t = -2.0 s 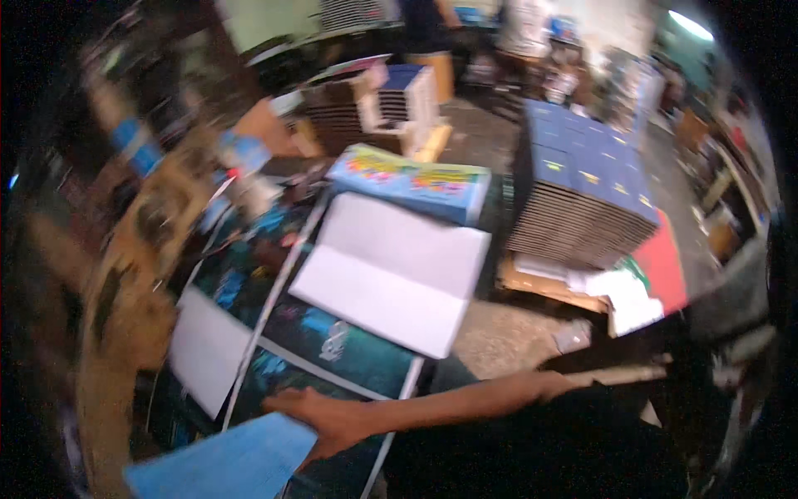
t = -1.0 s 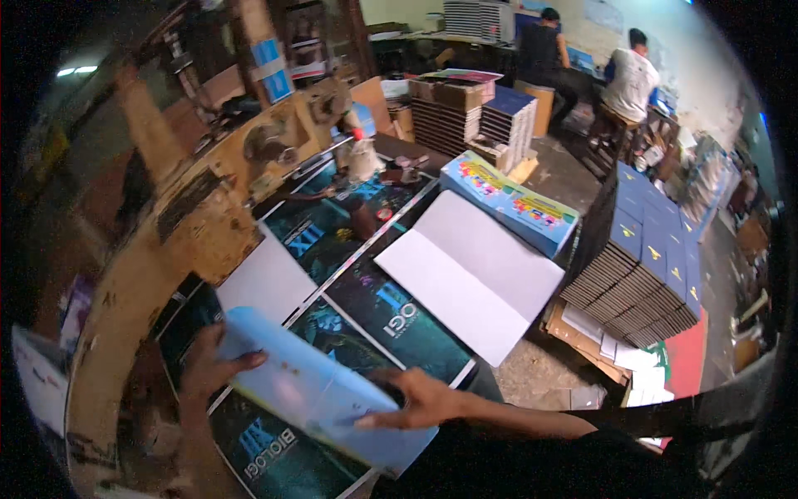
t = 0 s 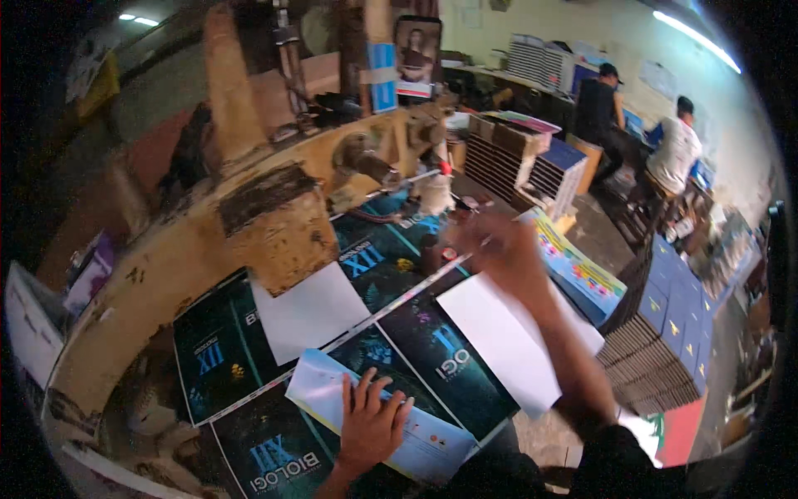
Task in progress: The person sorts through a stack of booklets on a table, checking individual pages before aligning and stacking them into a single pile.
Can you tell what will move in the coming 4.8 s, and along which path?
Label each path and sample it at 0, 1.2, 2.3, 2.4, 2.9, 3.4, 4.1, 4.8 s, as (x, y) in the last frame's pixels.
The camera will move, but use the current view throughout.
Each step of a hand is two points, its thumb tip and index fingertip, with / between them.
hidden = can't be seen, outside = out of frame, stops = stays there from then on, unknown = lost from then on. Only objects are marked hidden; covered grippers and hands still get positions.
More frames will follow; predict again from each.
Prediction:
dark brown metal cylinder: (434, 257) (434, 257) (421, 396) (421, 398) (416, 409) (419, 413) (462, 432) (488, 428)
left hand: (404, 407)/(396, 397) (416, 412)/(407, 392) (445, 433)/(384, 372) (449, 432)/(387, 370) (449, 447)/(389, 369) (449, 451)/(416, 385) (459, 455)/(433, 403) (458, 453)/(437, 401)
right hand: (450, 243)/(453, 241) (505, 45)/(498, 54) (381, 381)/(380, 385) (375, 389)/(381, 392) (384, 388)/(367, 377) (396, 399)/(390, 401) (439, 429)/(426, 412) (467, 431)/(454, 429)

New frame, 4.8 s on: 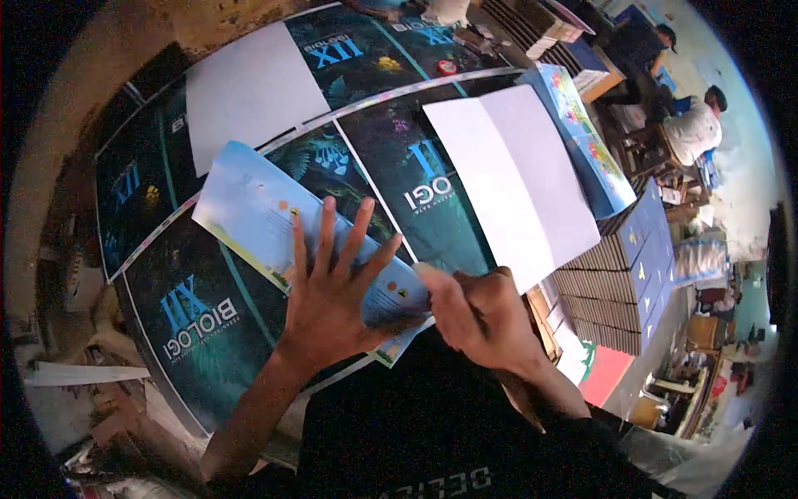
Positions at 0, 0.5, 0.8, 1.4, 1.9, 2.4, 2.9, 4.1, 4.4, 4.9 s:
dark brown metal cylinder: (459, 289) (456, 283) (420, 268) (337, 234) (322, 217) (290, 196) (259, 180) (231, 155) (281, 124) (363, 86)
left hand: (412, 316)/(394, 237) (391, 278)/(340, 195) (381, 259)/(272, 182) (374, 242)/(272, 182) (361, 233)/(274, 183) (356, 235)/(301, 199) (371, 264)/(362, 219) (378, 250)/(332, 182) (373, 247)/(321, 181) (334, 258)/(310, 175)
right hand: (435, 287)/(416, 281) (415, 280)/(401, 278) (383, 254)/(416, 291) (305, 185)/(338, 217) (293, 178)/(279, 163) (254, 123)/(291, 163) (226, 115)/(256, 160) (181, 124)/(235, 148) (163, 136)/(214, 143) (312, 69)/(349, 82)

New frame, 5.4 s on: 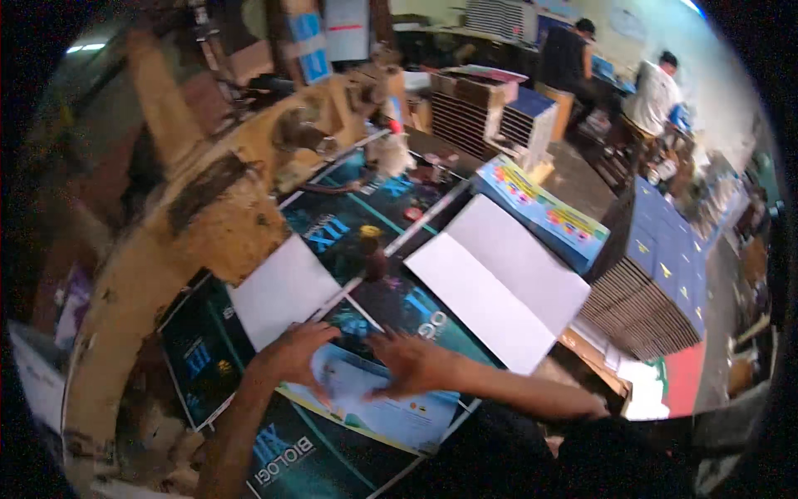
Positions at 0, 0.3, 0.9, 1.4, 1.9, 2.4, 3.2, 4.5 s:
stack of light blue booklets: (372, 397) (367, 409) (365, 426) (362, 382) (368, 385) (369, 378) (355, 391) (345, 385)
left hand: (323, 401)/(335, 341) (323, 424)/(330, 367) (324, 450)/(306, 391) (326, 428)/(305, 382) (333, 436)/(310, 383) (334, 432)/(312, 379) (317, 425)/(275, 392) (377, 411)/(331, 360)
right hand: (365, 400)/(367, 339) (393, 427)/(394, 372) (394, 432)/(369, 374) (397, 334)/(364, 272) outside outside (371, 396)/(346, 365) (382, 391)/(353, 352)

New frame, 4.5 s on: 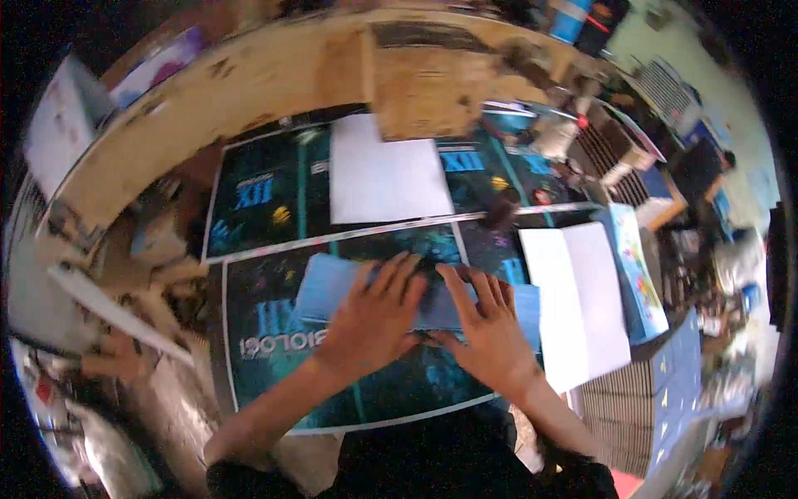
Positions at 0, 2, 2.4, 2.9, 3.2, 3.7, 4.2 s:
stack of light blue booklets: (418, 303) (445, 338) (431, 351) (446, 355) (433, 356) stops
left hand: (427, 347)/(424, 272) (416, 350)/(435, 301) (391, 372)/(410, 314) (360, 354)/(346, 280) (356, 371)/(326, 294) (371, 370)/(337, 286) (365, 378)/(328, 281)
right hand: (446, 330)/(453, 277) (469, 376)/(499, 311) (463, 389)/(489, 317) (513, 401)/(532, 340) (483, 397)/(517, 345) (483, 405)/(505, 353) (487, 404)/(514, 374)

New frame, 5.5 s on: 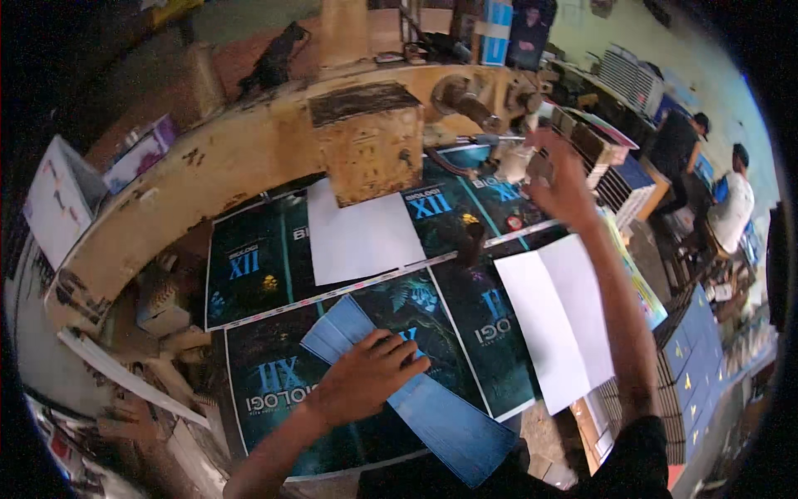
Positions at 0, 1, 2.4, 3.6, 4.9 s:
stack of light blue booklets: (409, 389) (394, 396) (400, 383) stops
left hand: (390, 377)/(417, 357) (390, 395)/(411, 364) (393, 404)/(406, 378) (386, 399)/(399, 375) (381, 397)/(396, 376)
right hand: (523, 170)/(524, 145) (457, 418)/(440, 381) (452, 422)/(437, 390) (454, 409)/(436, 384) (452, 422)/(433, 391)

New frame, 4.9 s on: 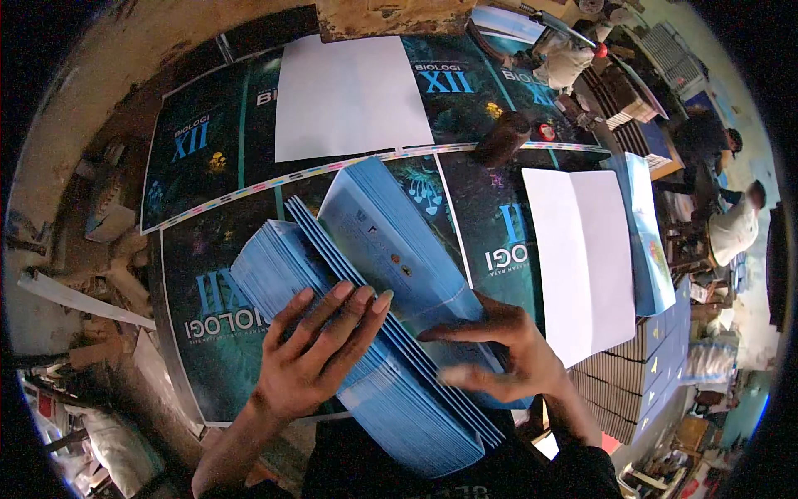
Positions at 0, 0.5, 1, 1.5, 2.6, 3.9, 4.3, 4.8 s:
left hand: (358, 333)/(383, 309) (344, 338)/(362, 321) (358, 335)/(381, 312) (346, 332)/(364, 318) (354, 325)/(374, 304) (353, 329)/(373, 309) (349, 327)/(364, 319) (355, 322)/(373, 302)
right hand: (450, 385)/(431, 337) (452, 387)/(439, 331) (441, 415)/(429, 358) (459, 377)/(434, 327) (444, 417)/(433, 347) (440, 411)/(430, 353) (449, 393)/(433, 348) (438, 409)/(432, 351)

